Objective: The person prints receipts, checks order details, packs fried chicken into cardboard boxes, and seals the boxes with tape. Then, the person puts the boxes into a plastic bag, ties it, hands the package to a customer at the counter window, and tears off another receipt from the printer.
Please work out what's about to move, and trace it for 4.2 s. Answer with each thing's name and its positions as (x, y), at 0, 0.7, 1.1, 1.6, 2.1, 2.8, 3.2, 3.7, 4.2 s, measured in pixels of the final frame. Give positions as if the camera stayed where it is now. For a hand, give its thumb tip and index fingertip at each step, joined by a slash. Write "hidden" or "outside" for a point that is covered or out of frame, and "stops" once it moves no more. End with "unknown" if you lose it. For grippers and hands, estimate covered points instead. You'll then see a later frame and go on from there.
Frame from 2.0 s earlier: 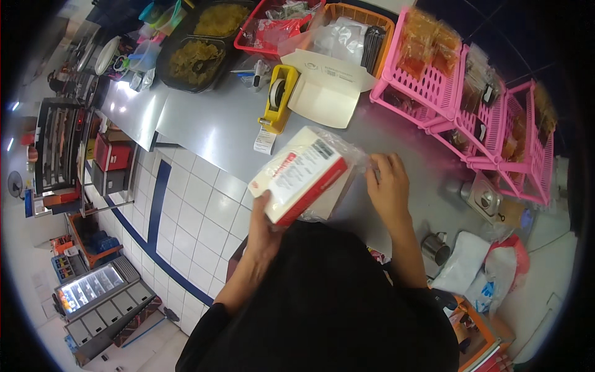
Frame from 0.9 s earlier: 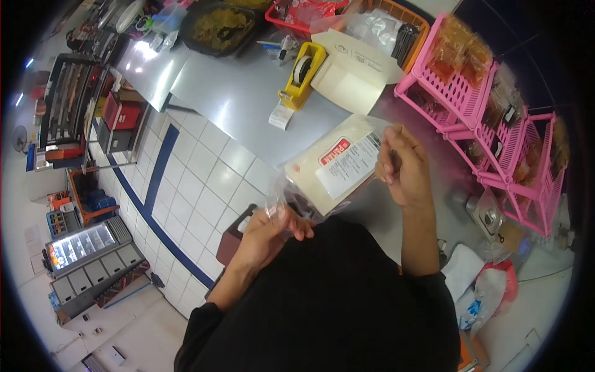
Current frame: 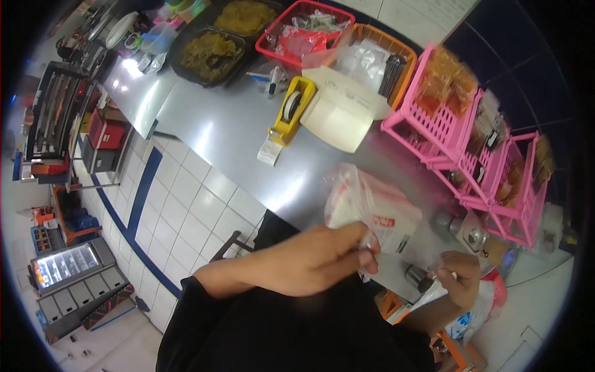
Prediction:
clear plastic bag with red-and-white food boxes: (372, 212) (377, 205) (377, 205) (377, 205) (377, 205) (377, 205) (377, 205) (376, 203) (363, 190)
small clear plastic glove: hidden (343, 75) (307, 22) (283, 30) (320, 38) (325, 37) hidden hidden hidden
bunch of translucent plastic gloves: (363, 63) (363, 63) (363, 63) (372, 84) (397, 68) (395, 67) (418, 100) (383, 100) (386, 76)
left hand: (367, 253)/(372, 247) (186, 95)/(209, 67) (298, 27)/(300, 13) (283, 29)/(283, 32) (320, 42)/(322, 45) (332, 31)/(333, 37) (366, 85)/(363, 78) (424, 110)/(425, 99) (351, 237)/(355, 234)
right hand: (448, 269)/(444, 269) (362, 57)/(362, 55) (354, 36)/(365, 51) (389, 76)/(401, 87) (413, 65)/(411, 76) (420, 59)/(418, 75) (445, 97)/(447, 118) (422, 201)/(449, 199) (426, 249)/(445, 233)

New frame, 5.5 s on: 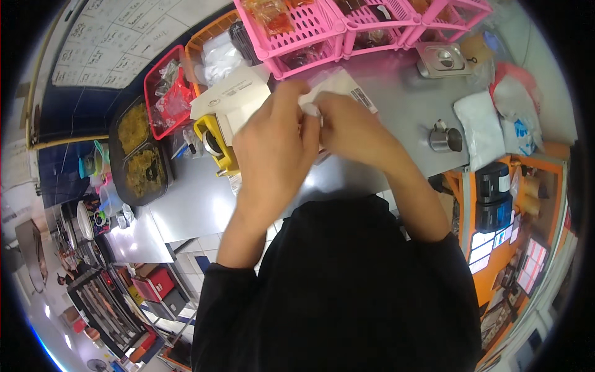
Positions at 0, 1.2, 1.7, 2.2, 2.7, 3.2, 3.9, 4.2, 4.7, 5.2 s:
clear plastic bag with red-and-white food boxes: (337, 104) (321, 128) (327, 125) (333, 131) (333, 127) (335, 124) (337, 129) (338, 128) (334, 130) (338, 126)
left hand: (308, 120)/(305, 103) (350, 173)/(343, 155) (339, 116)/(333, 122) (343, 135)/(332, 133) (336, 130)/(334, 128) (339, 134)/(332, 124) (335, 149)/(337, 141) (340, 150)/(339, 139) stops
right hand: (306, 121)/(309, 111) (340, 124)/(351, 135) (362, 148)/(358, 147) (355, 115)/(345, 119) (346, 108)/(335, 105) (347, 105)/(344, 97) (347, 118)/(337, 110) (353, 113)/(340, 102) (349, 109)/(332, 102) (355, 112)/(344, 109)

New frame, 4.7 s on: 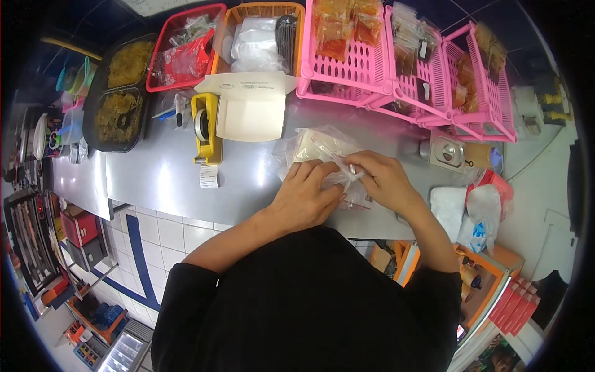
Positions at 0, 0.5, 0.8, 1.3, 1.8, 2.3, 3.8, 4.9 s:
clear plastic bag with red-and-white food boxes: (325, 167) (328, 166) (326, 166) (329, 173) (302, 173) (313, 179) (321, 176) (322, 177)
thin cable tie: hidden hidden hidden hidden hidden (178, 105) (331, 184) (330, 196)
left hand: (337, 199)/(340, 189) (337, 200)/(339, 190) (336, 197)/(335, 187) (292, 192)/(287, 187) (346, 233)/(347, 211) (177, 103)/(177, 103) (329, 179)/(324, 177) (324, 207)/(325, 204)
right hand: (360, 169)/(349, 155) (365, 176)/(355, 166) (365, 176)/(360, 170) (380, 189)/(385, 184) (354, 194)/(341, 194) (348, 213)/(352, 203) (351, 195)/(351, 183) (339, 199)/(336, 191)

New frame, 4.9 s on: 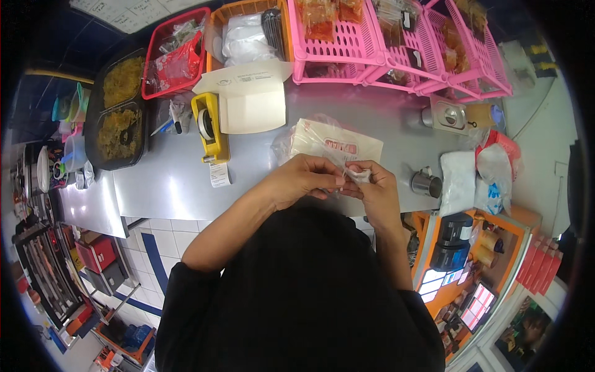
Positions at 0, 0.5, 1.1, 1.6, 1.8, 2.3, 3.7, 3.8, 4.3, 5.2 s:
clear plastic bag with red-and-white food boxes: (333, 153) (333, 153) (335, 152) (340, 156) (337, 148) (334, 148) (329, 149) (329, 147) (384, 212) (505, 329)
thin cable tie: (344, 171) (343, 171) (346, 168) (352, 148) hidden hidden hidden hidden hidden hidden
left hand: (340, 181)/(340, 180) (339, 176)/(342, 174) (337, 177)/(336, 169) (338, 122)/(340, 124) (334, 140)/(337, 145) (321, 164)/(327, 147) (310, 175)/(318, 169) (307, 174)/(314, 171) (334, 195)/(354, 191) (453, 253)/(449, 243)
right hand: (353, 173)/(349, 166) (353, 171)/(349, 164) (357, 169)/(352, 160) (365, 164)/(362, 161) (375, 138)/(372, 146) (346, 155)/(367, 151) (346, 162)/(362, 158) (342, 161)/(358, 159) (452, 294)/(437, 290) (519, 339)/(518, 335)

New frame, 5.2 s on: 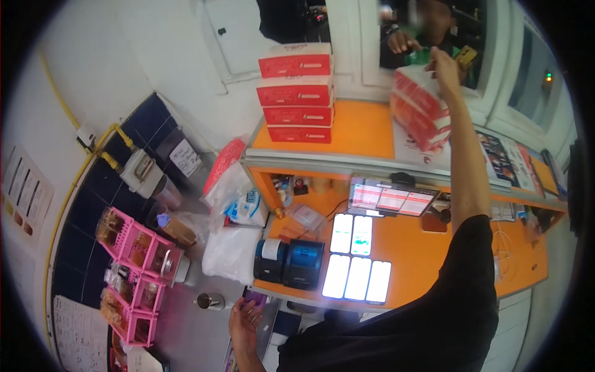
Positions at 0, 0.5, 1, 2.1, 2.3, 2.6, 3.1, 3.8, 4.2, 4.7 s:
clear plastic bag with red-and-white food boxes: (421, 107) (399, 123) (399, 123) hidden hidden hidden hidden hidden hidden hidden
white printed receipt: (271, 249) (271, 249) (267, 251) (266, 268) (261, 291) (242, 325) outside hidden hidden hidden
left hand: (236, 308)/(245, 298) (265, 306)/(271, 302) (281, 279)/(276, 275) (290, 282)/(285, 270) (281, 279)/(274, 267) (233, 328)/(226, 314) outside unknown
right hand: (434, 45)/(431, 54) (426, 174)/(427, 169) (271, 245)/(279, 236) (271, 269)/(270, 267) (276, 291)/(272, 289) (228, 308)/(231, 303) outside unknown

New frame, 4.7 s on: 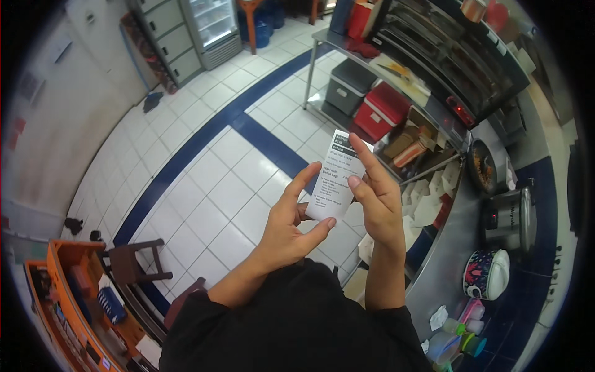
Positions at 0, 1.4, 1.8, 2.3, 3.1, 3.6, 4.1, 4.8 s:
white printed receipt: (338, 176) (406, 20) (434, 11) outside hidden hidden hidden hidden
left hand: (330, 222)/(311, 163) (402, 29)/(395, 17) (401, 25)/(399, 16) (394, 30)/(392, 25) (390, 49)/(389, 48) (292, 60)/(286, 62) (289, 234)/(290, 232) (41, 176)/(42, 183)
right hand: (351, 182)/(351, 137) (411, 19)/(412, 14) (434, 10)/(439, 7) outside outside outside (275, 93)/(276, 95) (69, 70)/(65, 75)

